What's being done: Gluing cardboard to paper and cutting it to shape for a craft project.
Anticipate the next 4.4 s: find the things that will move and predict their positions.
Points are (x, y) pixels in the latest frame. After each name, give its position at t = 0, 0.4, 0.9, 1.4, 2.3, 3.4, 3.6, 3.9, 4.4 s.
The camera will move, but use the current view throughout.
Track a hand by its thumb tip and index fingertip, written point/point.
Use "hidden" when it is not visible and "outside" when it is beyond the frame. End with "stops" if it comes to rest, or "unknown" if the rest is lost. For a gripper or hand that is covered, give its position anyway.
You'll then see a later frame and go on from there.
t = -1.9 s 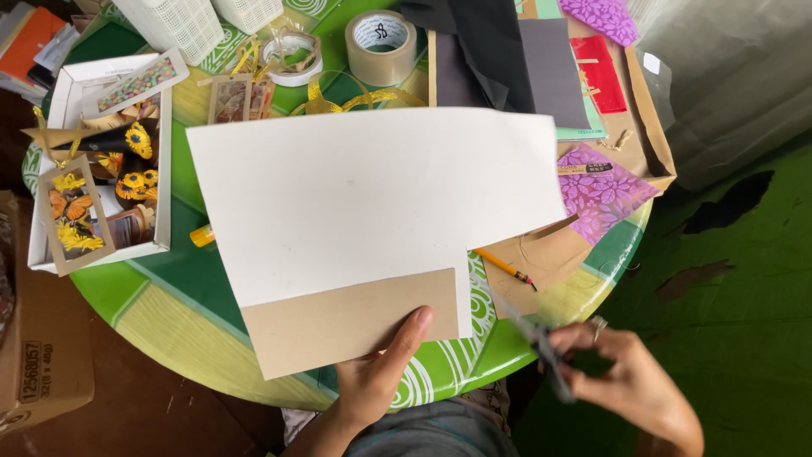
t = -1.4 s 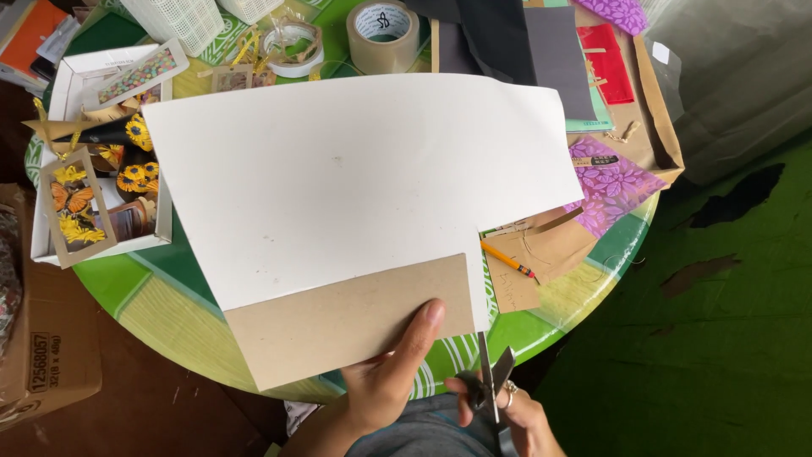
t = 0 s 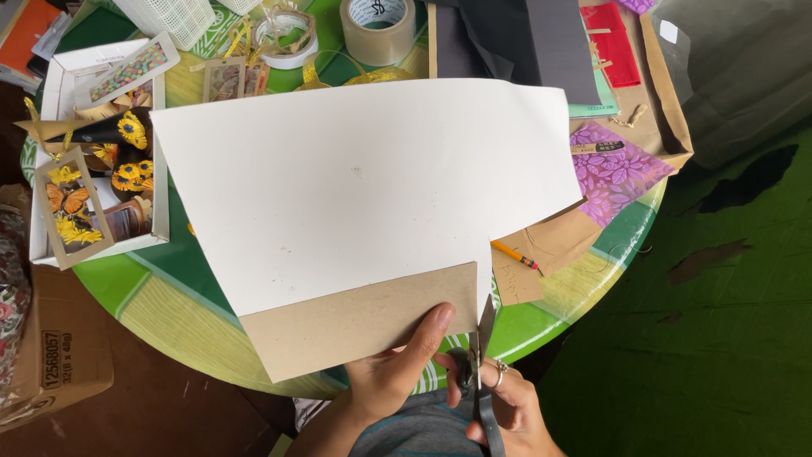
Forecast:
white paper sheet: (362, 190) (363, 192) (365, 191) (385, 208) (394, 211) (463, 154) (532, 293) (511, 285) (515, 248)
brown cardboard strip: (362, 319) (364, 318) (366, 320) (379, 327) (385, 333) (357, 262) (408, 226) hidden hidden
black-handled scissors: (478, 368) (479, 367) (479, 363) (489, 368) (491, 352) (488, 353) hidden hidden hidden
left hand: (453, 330)/(445, 337) (456, 323)/(443, 348) (457, 324)/(446, 328) (464, 335)/(461, 349) (468, 333)/(469, 350) (421, 255)/(427, 237) (439, 255)/(465, 253) (439, 332)/(467, 301) (424, 261)/(441, 261)
right hand: (473, 430)/(460, 357) (469, 425)/(446, 355) (461, 416)/(449, 355) (475, 417)/(451, 377) (464, 398)/(457, 371) (512, 385)/(506, 347) (550, 354)/(549, 335) (559, 318)/(544, 315) (557, 298)/(546, 275)

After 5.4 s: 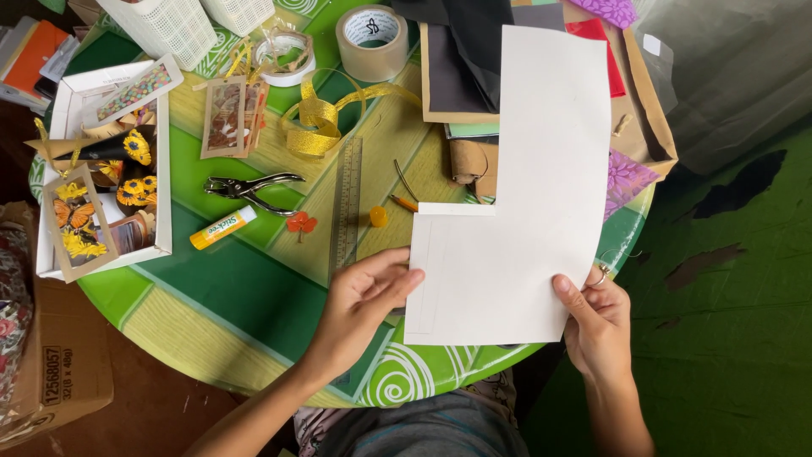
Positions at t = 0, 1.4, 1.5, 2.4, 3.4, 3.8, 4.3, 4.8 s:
white paper sheet: (520, 228) (501, 255) (500, 255) (529, 231) (525, 232) (525, 232) (571, 272) (523, 285)
brown cardboard strip: hidden hidden hidden hidden hidden hidden (458, 291) (440, 235)
left hand: (415, 281)/(424, 259) (452, 312)/(460, 289) (451, 311)/(458, 288) (433, 290)/(439, 285) (426, 276)/(428, 300) (422, 274)/(420, 305) (419, 287)/(433, 280) (422, 315)/(446, 278)
right hand: (562, 282)/(554, 269) (532, 294)/(519, 267) (533, 294)/(520, 272) (576, 280)/(573, 251) (575, 279)/(567, 257) (575, 280)/(568, 257) (583, 276)/(586, 252) (552, 280)/(572, 266)

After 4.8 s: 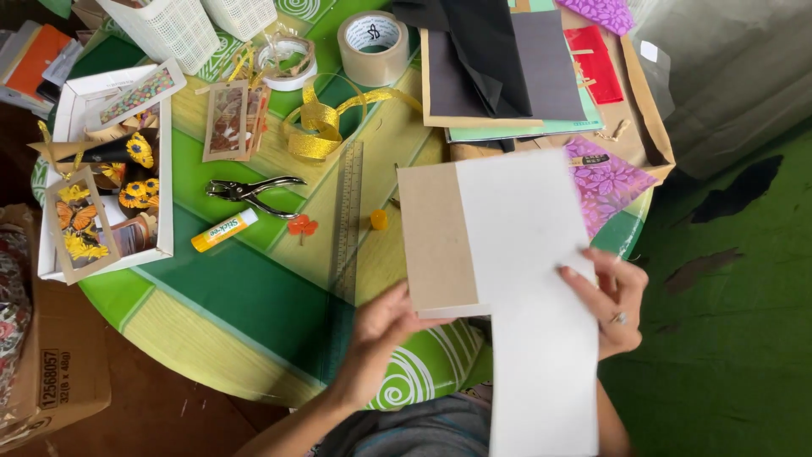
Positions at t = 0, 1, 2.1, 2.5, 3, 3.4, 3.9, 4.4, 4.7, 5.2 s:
white paper sheet: (520, 286) (466, 355) (448, 296) (452, 298) (445, 293) (448, 303) (445, 304) (435, 316) (434, 310) (432, 308)
brown cardboard strip: (438, 236) (449, 267) (623, 247) (514, 296) (493, 270) (498, 296) (495, 285) (486, 269) (484, 263) (483, 261)
left hand: (421, 315)/(445, 279) (459, 341)/(417, 360) (423, 321)/(373, 348) (425, 336)/(376, 366) (437, 339)/(392, 367) (436, 362)/(439, 377) (437, 362)/(419, 387) (447, 370)/(472, 358) (447, 366)/(463, 377) (443, 364)/(461, 328)
right hand: (549, 281)/(568, 267) (471, 322)/(455, 294) (646, 339)/(678, 331) (537, 365)/(549, 374) (519, 342)/(529, 344) (526, 370)/(533, 379) (522, 356)/(529, 364) (512, 334)/(515, 343) (511, 335)/(509, 338) (510, 338)/(500, 336)

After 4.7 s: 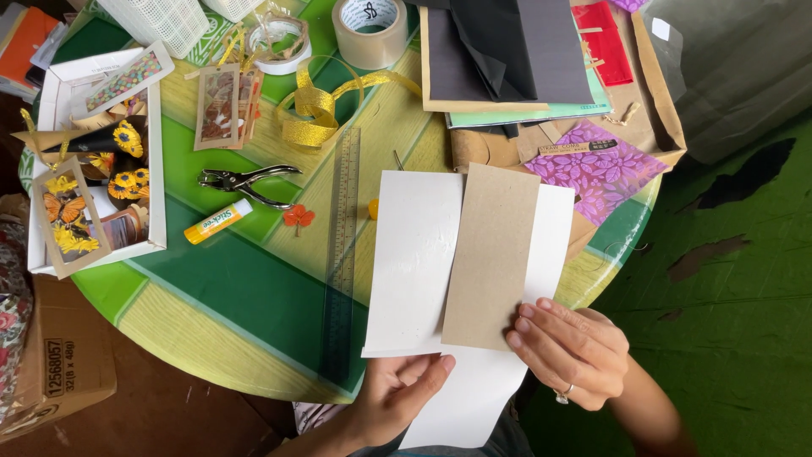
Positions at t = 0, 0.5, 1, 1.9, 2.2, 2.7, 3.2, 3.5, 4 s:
white paper sheet: (438, 305) (435, 303) (435, 300) (456, 294) (469, 316) (467, 306) stops
brown cardboard strip: (490, 256) (489, 255) (490, 252) (481, 252) (499, 291) (495, 278) stops
left hand: (451, 363)/(467, 374) (447, 361)/(465, 324) (448, 359)/(470, 326) (429, 331)/(424, 349) (432, 353)/(388, 381) (441, 330)/(437, 339) (442, 328)/(391, 360) (438, 326)/(399, 358) (443, 330)/(437, 346)
right hand: (518, 332)/(516, 335) (516, 335)/(507, 333) (516, 344)/(500, 332) (536, 371)/(537, 357) (601, 230)/(537, 220) (532, 235)/(517, 222) (528, 227)/(517, 222) (529, 238)/(515, 215) (530, 232)/(521, 224)

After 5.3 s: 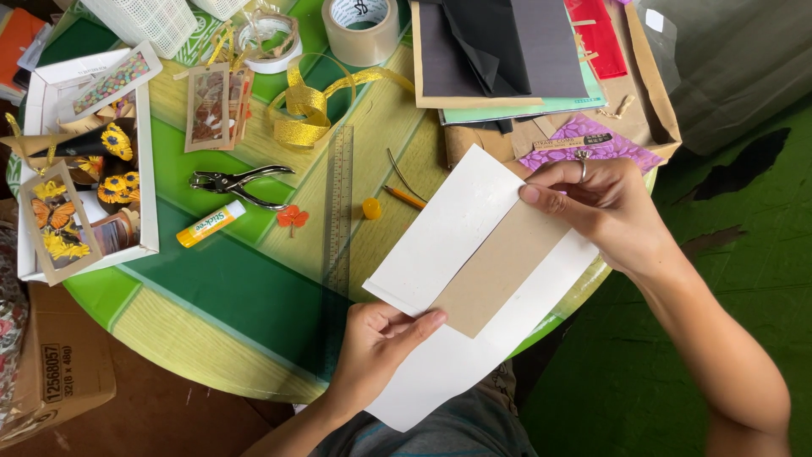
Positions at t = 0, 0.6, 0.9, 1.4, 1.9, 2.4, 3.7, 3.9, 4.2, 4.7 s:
white paper sheet: (472, 292) (463, 297) (463, 299) (426, 348) (425, 317) (396, 324) (410, 331) (431, 317) (460, 291) (444, 274)
brown cardboard strip: (500, 267) (492, 268) (495, 270) hidden hidden hidden hidden hidden (497, 302) (487, 276)
left hand: (445, 316)/(380, 342) (431, 311)/(373, 337) (434, 315)/(378, 341) (393, 421)/(405, 412) (376, 392)/(396, 396) (398, 399)/(388, 412) (397, 447)/(407, 425) (390, 422)/(413, 397) (408, 325)/(384, 319) (409, 303)/(413, 257)
right hand: (527, 193)/(519, 197) (562, 176)/(528, 195) (526, 208)/(516, 201) (582, 369)/(601, 377) (582, 335)/(591, 342) (580, 340)/(585, 338) (583, 340)/(593, 350) (589, 344)/(600, 355) (585, 272)/(593, 247) (571, 254)/(550, 238)

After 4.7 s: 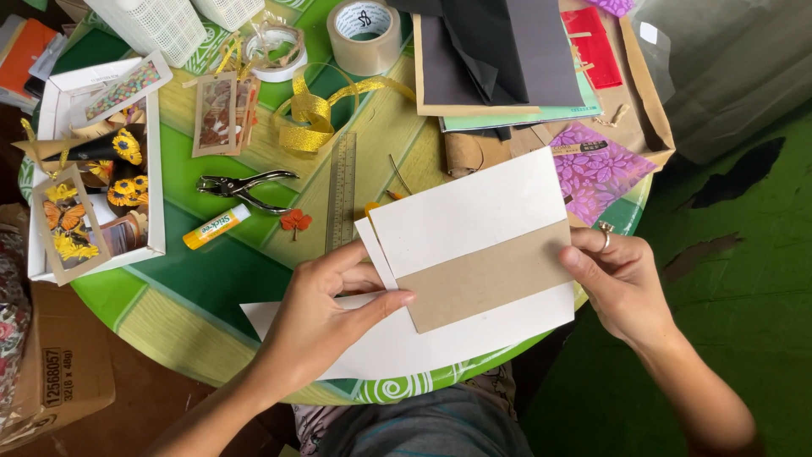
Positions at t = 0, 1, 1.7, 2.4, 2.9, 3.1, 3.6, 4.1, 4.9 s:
white paper sheet: (444, 273) (432, 323) (441, 317) (260, 335) (172, 316) (257, 339) (404, 330) (386, 343) (381, 308)
brown cardboard strip: (486, 275) (478, 267) (459, 264) (241, 266) (153, 251) (261, 266) (423, 269) stops
black-handled scissors: hidden hidden hidden (465, 229) (502, 236) stops
clear plastic ruler: (340, 228) (340, 228) (340, 228) (340, 228) (282, 321) (521, 361) (594, 275) (409, 336) (382, 288)
orange pencil: (396, 196) (396, 196) (396, 196) (446, 205) (462, 204) stops
left hand: (410, 299)/(414, 255) (445, 352)/(443, 271) (439, 349)/(446, 300) (271, 365)/(248, 318) (191, 343)/(174, 306) (252, 378)/(256, 313) (404, 360)/(414, 347) (358, 360)/(285, 288) (405, 364)/(392, 317)
right hand: (568, 255)/(547, 240) (523, 247)/(527, 264) (500, 199)/(482, 204) (464, 255)/(462, 220) (397, 433)/(377, 419) (663, 442)/(627, 417) (696, 272)/(681, 267) (495, 374)/(469, 370) (449, 316)/(441, 277)

